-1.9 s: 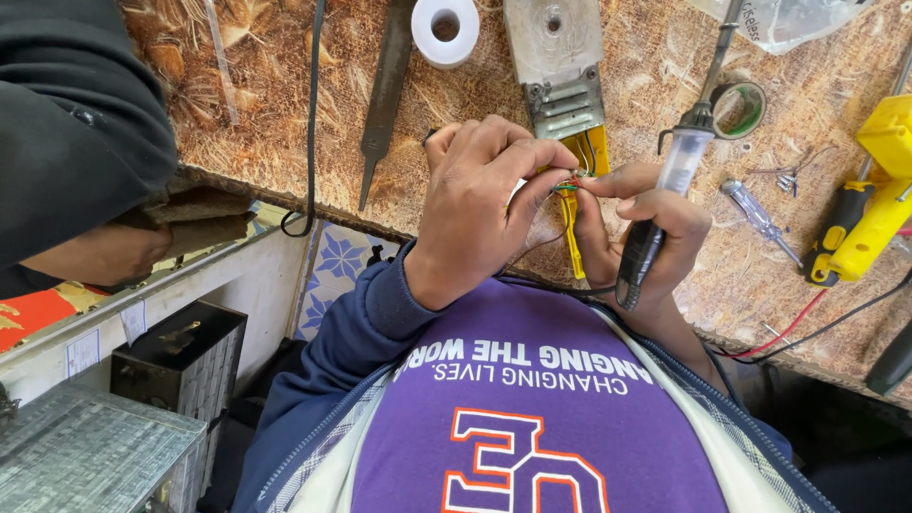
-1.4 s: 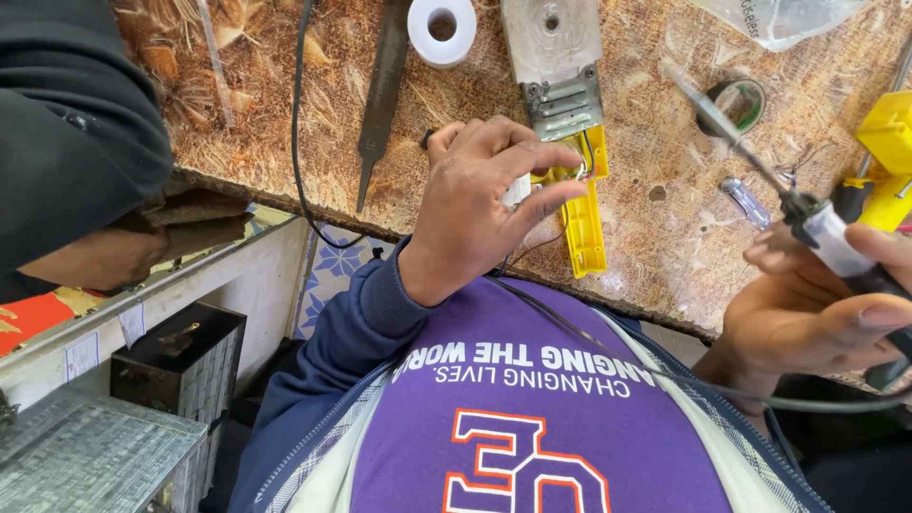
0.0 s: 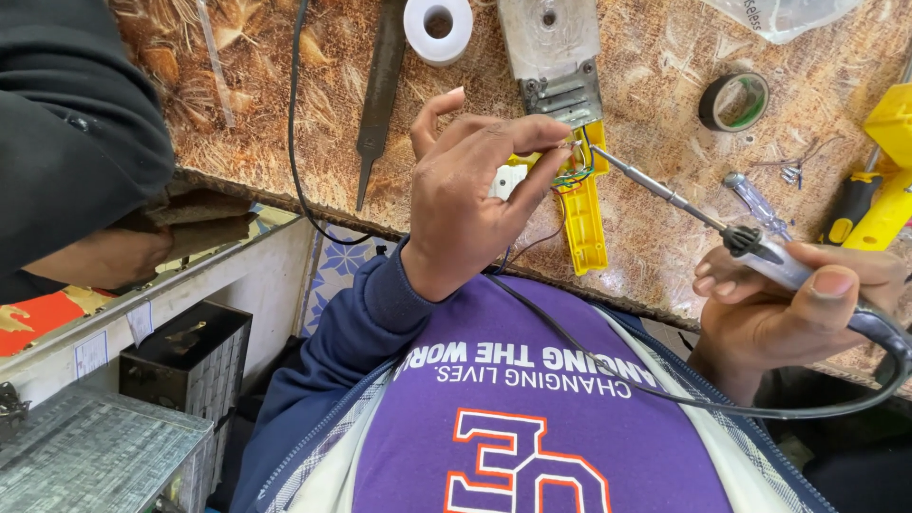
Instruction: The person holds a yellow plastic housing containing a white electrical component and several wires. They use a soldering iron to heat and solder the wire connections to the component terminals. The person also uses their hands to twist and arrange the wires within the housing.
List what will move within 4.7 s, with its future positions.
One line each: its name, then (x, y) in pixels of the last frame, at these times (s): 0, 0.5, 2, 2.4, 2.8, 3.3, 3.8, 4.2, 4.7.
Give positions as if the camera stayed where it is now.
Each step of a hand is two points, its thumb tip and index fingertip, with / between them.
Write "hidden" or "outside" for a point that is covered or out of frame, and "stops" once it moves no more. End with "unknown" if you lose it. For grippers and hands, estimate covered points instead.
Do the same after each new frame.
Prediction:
soldering iron: (755, 249) (744, 248) (744, 249) (753, 187) (682, 119) (724, 117) (759, 222) (707, 164) outside
left hand: (566, 149)/(561, 132) (570, 157)/(567, 146) (558, 143)/(560, 140) (545, 138)/(541, 127) (542, 144)/(526, 122) (535, 155)/(524, 118) (549, 186)/(535, 133) (618, 323)/(609, 231) (145, 110)/(270, 35)
right hand: (851, 281)/(809, 263) (830, 285)/(800, 256) (830, 289)/(798, 253) (693, 238)/(647, 213) (597, 165)/(613, 176) (621, 161)/(659, 168) (646, 235)/(660, 248) (631, 249)/(633, 205) (589, 228)/(634, 154)

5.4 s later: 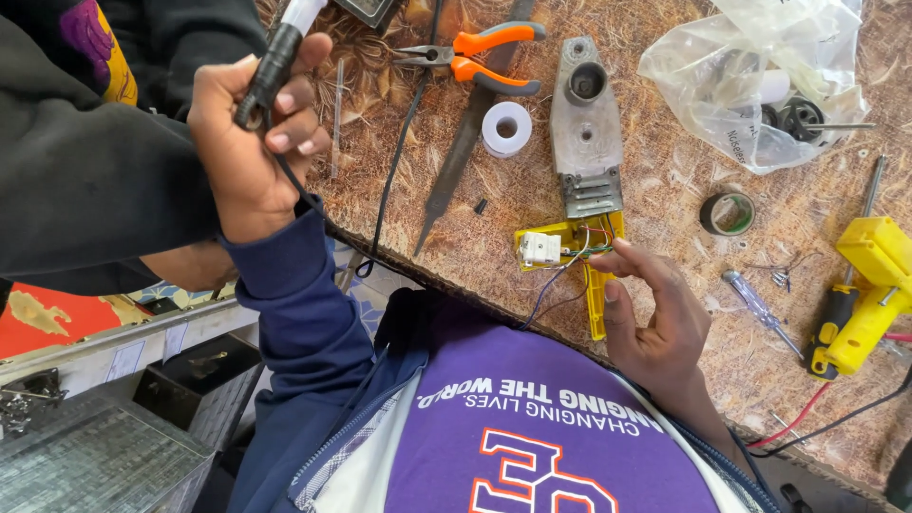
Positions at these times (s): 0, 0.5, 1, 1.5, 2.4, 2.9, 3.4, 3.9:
soldering iron: (296, 21) (271, 65) (300, 83) (300, 83) hidden hidden hidden hidden
left hand: (250, 63)/(328, 41) (241, 72)/(267, 42) (436, 225)/(416, 181) (576, 270)/(572, 265) (496, 209)/(505, 185) (496, 217)/(495, 207) (512, 244)/(507, 221) (519, 262)/(518, 240)
right hand: (612, 285)/(621, 246) (682, 267)/(685, 243) (607, 270)/(615, 256) (620, 269)/(620, 259) (630, 265)/(634, 258) (626, 266)/(631, 258) (618, 266)/(621, 255) (618, 264)/(623, 249)

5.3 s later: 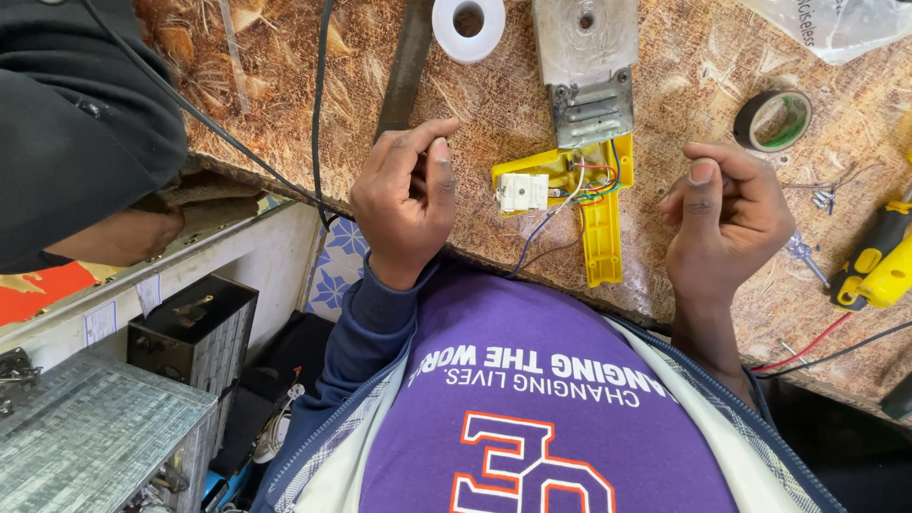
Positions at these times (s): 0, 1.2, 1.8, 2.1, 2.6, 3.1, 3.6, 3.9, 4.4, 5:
left hand: (436, 143)/(452, 125) (437, 144)/(454, 127) (442, 142)/(460, 126) (443, 144)/(459, 126) (444, 142)/(461, 126) (445, 143)/(462, 127) (446, 144)/(462, 127) (446, 144)/(463, 128) (448, 145)/(464, 128) (467, 147)/(457, 130)
right hand: (708, 160)/(694, 152) (699, 158)/(687, 151) (591, 219)/(604, 157) (569, 224)/(593, 158) (572, 285)/(581, 221) (545, 270)/(563, 200) (544, 270)/(561, 198) (544, 272)/(561, 198) (544, 272)/(561, 200) (596, 239)/(601, 218)

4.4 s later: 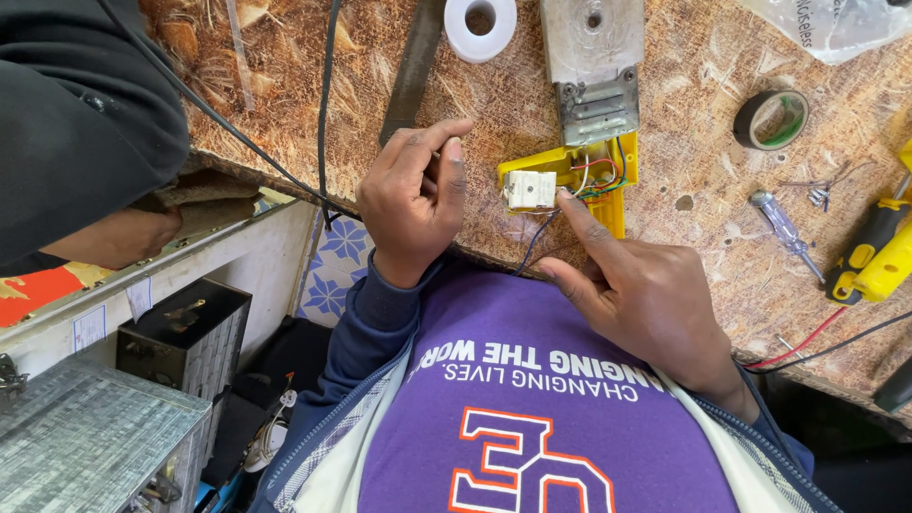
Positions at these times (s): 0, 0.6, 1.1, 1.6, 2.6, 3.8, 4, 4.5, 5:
small black insulating sleeve: hidden (458, 143) (459, 160) (512, 225) (494, 203) hidden hidden hidden hidden
left hand: (451, 141)/(467, 125) (470, 144)/(460, 126) (466, 165)/(469, 142) (516, 237)/(523, 209) (496, 217)/(505, 195) (518, 254)/(533, 246) (501, 240)/(523, 236) (593, 192)/(557, 177) (613, 178)/(584, 168)
right hand: (546, 269)/(563, 197) (598, 235)/(603, 214) (584, 214)/(592, 202) (547, 245)/(561, 214) (584, 197)/(583, 163) (599, 181)/(585, 177) (622, 175)/(607, 166) (643, 170)/(654, 158) (656, 169)/(669, 154)

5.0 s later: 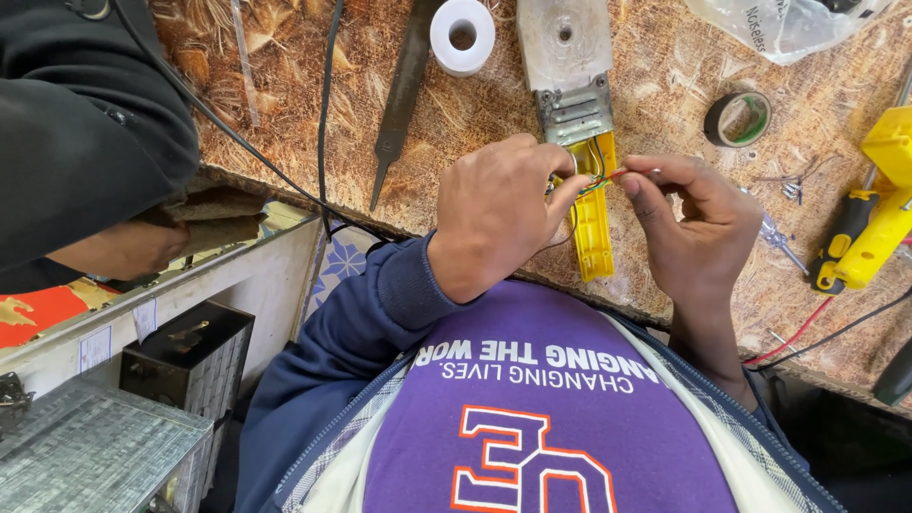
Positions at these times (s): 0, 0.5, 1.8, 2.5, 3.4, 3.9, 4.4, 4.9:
small black insulating sleeve: hidden hidden hidden hidden hidden hidden (508, 160) (543, 149)
left hand: (587, 183)/(561, 175) (567, 154)/(551, 171) (566, 180)/(560, 172) (582, 160)/(591, 174) (595, 184)/(591, 169) (572, 179)/(577, 159) (507, 175)/(561, 135) (551, 171)/(554, 142)
right hand: (625, 173)/(636, 158) (616, 172)/(621, 159) (602, 171)/(597, 156) (586, 185)/(588, 178) (585, 181)/(591, 169) (579, 181)/(582, 172) (583, 179)/(586, 171) (582, 179)/(595, 164)

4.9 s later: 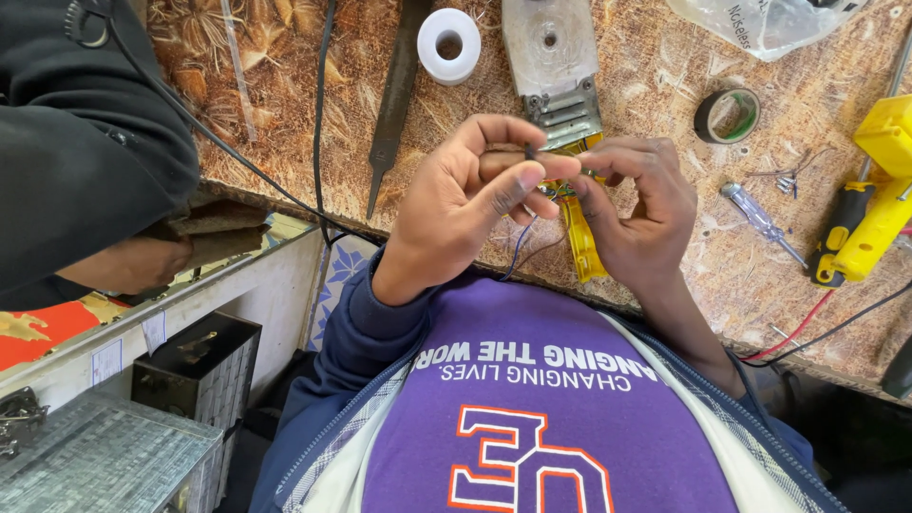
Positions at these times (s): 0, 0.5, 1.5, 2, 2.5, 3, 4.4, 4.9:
small black insulating sleeve: (530, 151) (585, 209) (613, 211) (595, 218) (612, 216) (602, 220) (599, 233) (609, 234)
left hand: (538, 172)/(542, 144) (584, 231)/(582, 196) (583, 212)/(583, 202) (560, 209)/(571, 214) (580, 223)/(587, 174) (576, 213)/(590, 209) (567, 223)/(577, 220) (591, 246)/(584, 246)
right hand: (573, 179)/(585, 165) (603, 201)/(604, 195) (630, 207)/(639, 210) (612, 216)/(615, 217) (630, 214)/(629, 213) (619, 219)/(620, 219) (609, 233)/(610, 219) (627, 225)/(626, 230)

